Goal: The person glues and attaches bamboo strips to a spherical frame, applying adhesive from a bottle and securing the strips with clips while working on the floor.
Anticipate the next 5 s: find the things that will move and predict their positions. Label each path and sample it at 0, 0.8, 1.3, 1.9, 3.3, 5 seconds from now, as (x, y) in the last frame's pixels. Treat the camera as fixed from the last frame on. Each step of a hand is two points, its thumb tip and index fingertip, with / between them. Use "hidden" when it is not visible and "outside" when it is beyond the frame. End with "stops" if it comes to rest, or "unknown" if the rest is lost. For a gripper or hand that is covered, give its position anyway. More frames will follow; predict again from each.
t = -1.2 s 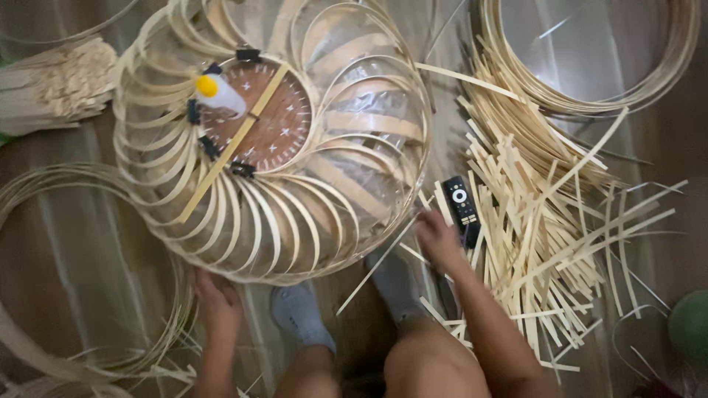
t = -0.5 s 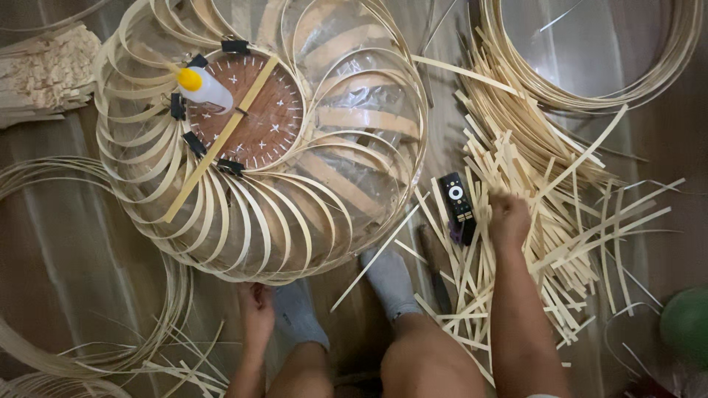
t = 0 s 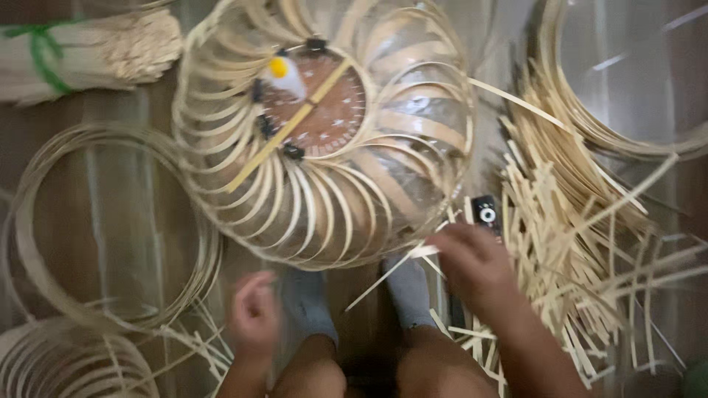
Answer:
spherical bamboo frame: (323, 119) (312, 123) (308, 126) (302, 126) (298, 128) (297, 128)
long flat bamboo strip: (429, 250) (456, 186) (435, 179) (429, 181) (426, 165) (471, 165)
left hand: (271, 286)/(266, 271) (378, 229)/(354, 178) (378, 227)/(352, 176) (376, 228)/(349, 177) (376, 230)/(343, 178) (378, 224)/(346, 175)
right hand: (442, 246)/(433, 231) (423, 175)/(414, 163) (409, 175)/(397, 163) (408, 174)/(393, 161) (405, 173)/(387, 153) (542, 205)/(540, 196)

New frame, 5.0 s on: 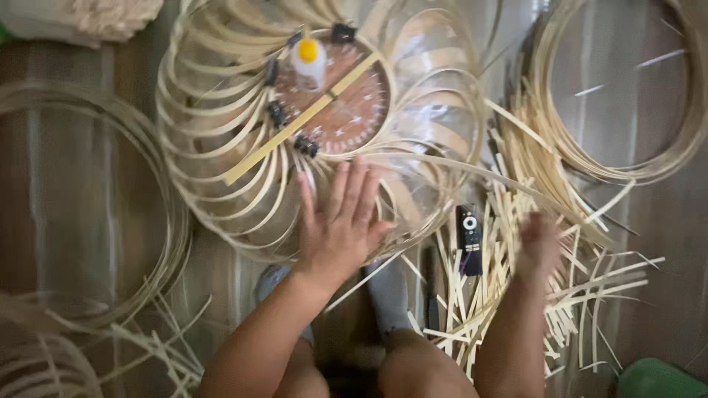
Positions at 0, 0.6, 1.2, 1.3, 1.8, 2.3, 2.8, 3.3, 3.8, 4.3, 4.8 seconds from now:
spherical bamboo frame: (323, 113) (343, 124) (322, 128) (320, 127) (309, 131) (304, 137) (305, 132) (304, 133) stops
white glue bottle with yellow cap: (309, 62) (309, 62) (309, 62) (309, 62) (422, 125) (400, 204) (377, 209) (374, 209) (386, 211) (390, 210) (386, 206)
long flat bamboo strip: (503, 180) (445, 260) (446, 250) (454, 245) (449, 247) (423, 250) (421, 246) stops
left hand: (394, 225)/(373, 171) (369, 246)/(359, 189) (384, 235)/(360, 179) (383, 234)/(358, 180) (382, 233)/(354, 180) (370, 221)/(352, 179) (387, 236)/(358, 186) (384, 238)/(356, 185) (385, 238)/(348, 180) (386, 237)/(354, 182) (385, 238)/(356, 184)
right hand: (528, 222)/(526, 214) (433, 256)/(427, 250) (382, 115)/(399, 49) (340, 101)/(362, 22) (404, 125)/(410, 107) (390, 220)/(406, 184) (373, 217)/(384, 184) (369, 217)/(379, 186) (378, 219)/(392, 185) (383, 216)/(395, 182) (378, 213)/(391, 179)

